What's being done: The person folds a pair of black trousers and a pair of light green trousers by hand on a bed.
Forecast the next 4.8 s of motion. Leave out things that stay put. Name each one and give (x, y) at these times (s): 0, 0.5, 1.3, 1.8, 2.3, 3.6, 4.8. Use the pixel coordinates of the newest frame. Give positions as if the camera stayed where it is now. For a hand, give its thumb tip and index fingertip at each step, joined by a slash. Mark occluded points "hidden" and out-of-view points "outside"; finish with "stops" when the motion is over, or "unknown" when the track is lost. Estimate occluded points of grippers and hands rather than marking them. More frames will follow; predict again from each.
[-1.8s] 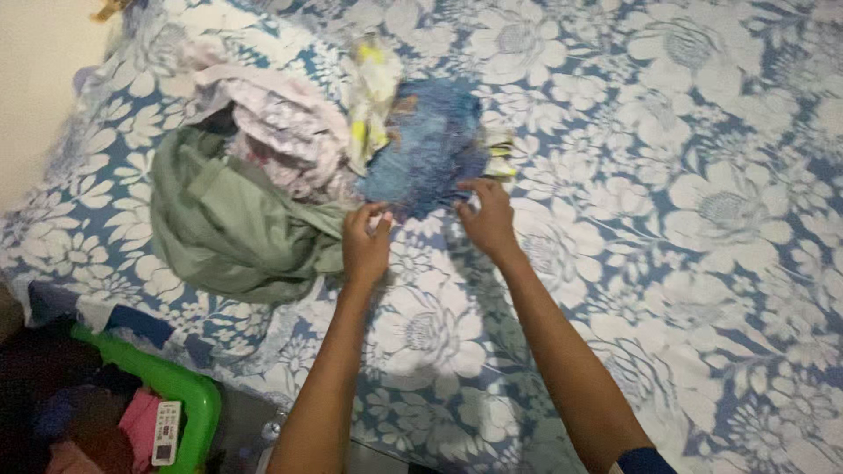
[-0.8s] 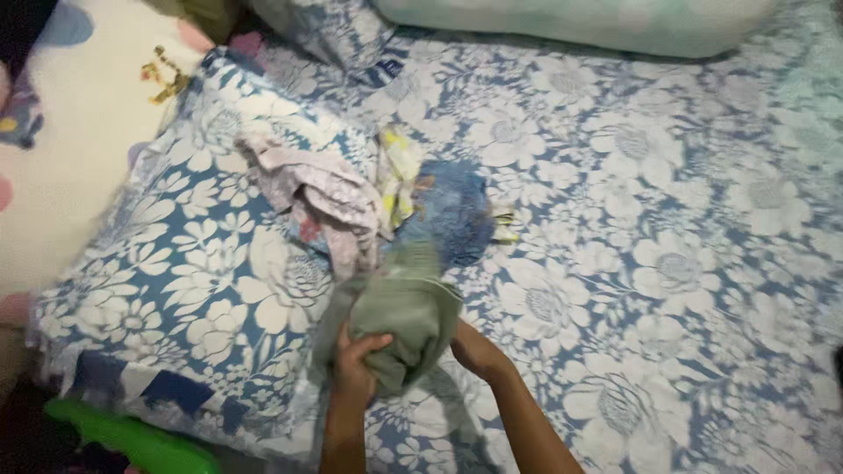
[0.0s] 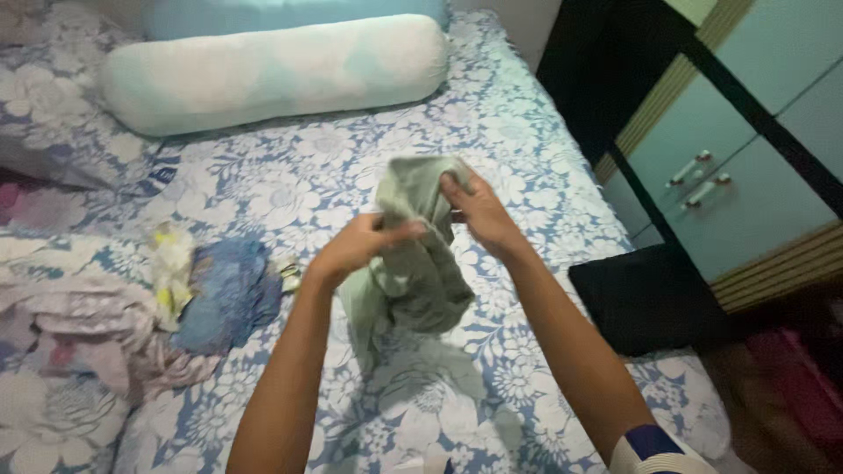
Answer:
light green trousers: (416, 250) (463, 246) (463, 243) (449, 220) (457, 202) (472, 221) (461, 285)
left hand: (398, 234)/(405, 230) (458, 187)/(463, 176) (429, 195)/(423, 177) (406, 130)/(419, 140) (392, 128)/(383, 125) (425, 159)/(411, 154) (452, 262)/(445, 241)
right hand: (446, 176)/(433, 174) (486, 213)/(484, 190) (508, 175)/(499, 167) (487, 195)/(491, 172) (504, 163)/(502, 134) (502, 154)/(494, 134) (447, 273)/(450, 271)

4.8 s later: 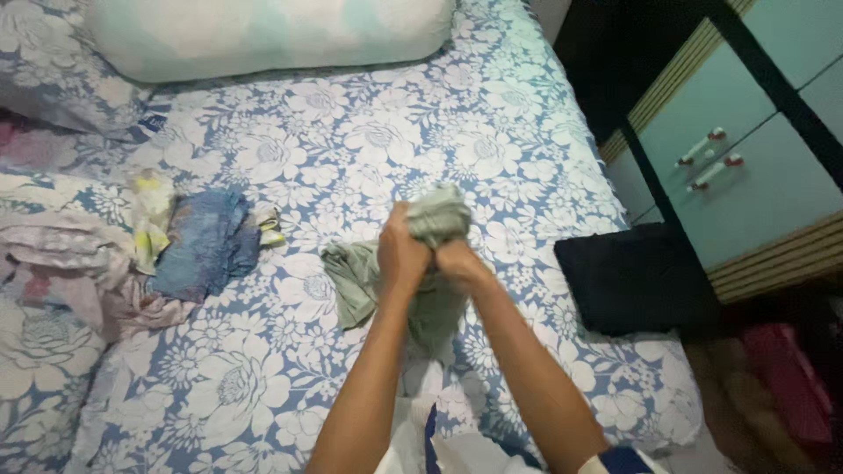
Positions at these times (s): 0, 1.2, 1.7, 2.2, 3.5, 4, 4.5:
light green trousers: (428, 257) (383, 224) (387, 250) (427, 234) (423, 273) (423, 234) (405, 98)
left hand: (424, 233)/(418, 210) (217, 202)/(230, 215) (389, 186)/(389, 193) (395, 254)/(354, 247) (363, 280)/(359, 260) (375, 191)/(368, 190) (280, 42)/(268, 23)
right hand: (422, 245)/(428, 244) (692, 144)/(673, 144) (393, 239)/(396, 183) (455, 183)/(437, 192) (418, 228)/(409, 219) (488, 151)/(480, 131) unknown

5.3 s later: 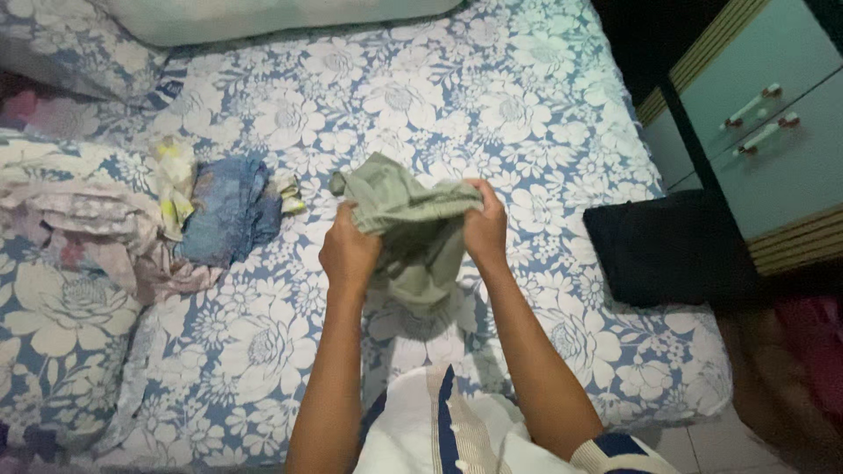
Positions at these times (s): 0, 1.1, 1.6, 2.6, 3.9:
light green trousers: (411, 230) (413, 238) (398, 240) (418, 250) (421, 243)
left hand: (379, 227)/(359, 211) (400, 241)/(385, 221) (381, 231)/(388, 222) (417, 290)/(401, 259) (454, 281)/(433, 256)
right hand: (468, 208)/(458, 186) (454, 191)/(454, 167) (425, 229)/(424, 203) (438, 217)/(446, 204) (455, 187)/(457, 172)

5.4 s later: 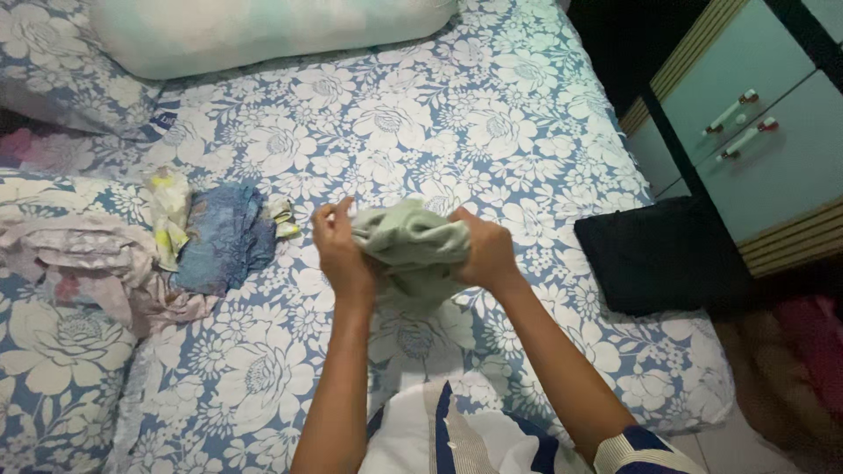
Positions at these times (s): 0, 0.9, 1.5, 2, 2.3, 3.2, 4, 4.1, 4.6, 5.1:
light green trousers: (412, 250) (404, 240) (456, 280) (405, 264) (378, 292) (419, 241) (409, 244) (407, 252) (412, 260) (376, 264)
left hand: (371, 237)/(353, 204) (380, 220)/(370, 215) (450, 274)/(437, 242) (237, 272)/(251, 278) (229, 273)/(269, 274) (401, 139)/(403, 191) (315, 217)/(286, 190) (308, 243)/(300, 206) (307, 267)/(273, 237) (309, 243)/(308, 236)
right hand: (444, 240)/(453, 225) (443, 273)/(457, 235) (391, 240)/(391, 242) (643, 159)/(629, 163) (543, 200)/(574, 180) (397, 244)/(393, 226) (489, 234)/(472, 204) (497, 222)/(489, 198) (502, 176)/(519, 156) (451, 212)/(416, 222)

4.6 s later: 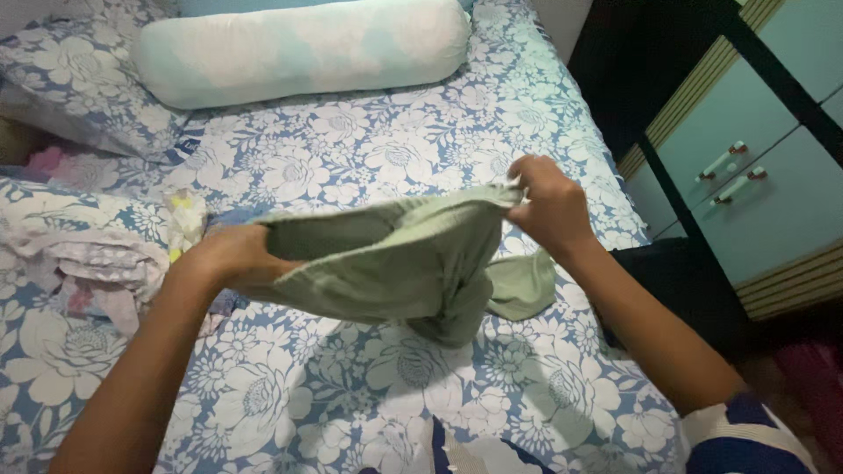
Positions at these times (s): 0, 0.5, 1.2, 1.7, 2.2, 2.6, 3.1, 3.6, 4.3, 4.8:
light green trousers: (415, 270) (381, 274) (381, 275) (413, 282) (409, 271) (418, 241) (446, 224) (433, 175) (448, 86) (414, 174)
left hand: (319, 273)/(287, 247) (321, 252)/(320, 247) (340, 245)/(321, 247) (309, 240)/(301, 232) (283, 177)/(264, 187) (279, 169)/(295, 166) (332, 196)/(359, 159) (209, 34)/(223, 3) outside outside
right hand: (498, 195)/(512, 177) (451, 229)/(419, 238) (402, 333)/(409, 315) (504, 252)/(480, 246) (498, 241)/(498, 254) (547, 155)/(534, 161) (591, 82)/(567, 92) (565, 87)/(574, 78) outside (619, 39)/(644, 31)

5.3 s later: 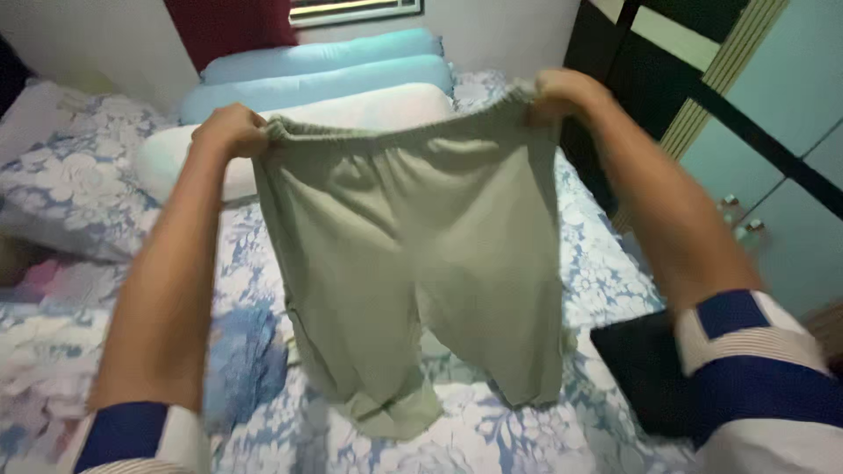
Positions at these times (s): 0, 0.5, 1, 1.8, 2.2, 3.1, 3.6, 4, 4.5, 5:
light green trousers: (415, 270) (411, 71) (428, 256) (437, 318) (429, 337) (412, 271) (417, 326) (423, 348) stops
left hand: (272, 131)/(264, 127) (278, 38)/(279, 12) (347, 321)/(347, 310) (360, 457)/(363, 450) (318, 274)/(318, 279) (332, 344)/(331, 334) outside/(355, 462) outside outside outside
right hand: (534, 115)/(546, 97) (557, 9)/outside (528, 303)/(527, 289) (537, 444)/(532, 422) (539, 247)/(542, 224) (526, 323)/(523, 298) (541, 442)/(532, 414) outside/(540, 457) (528, 462)/(538, 465) (502, 472)/outside

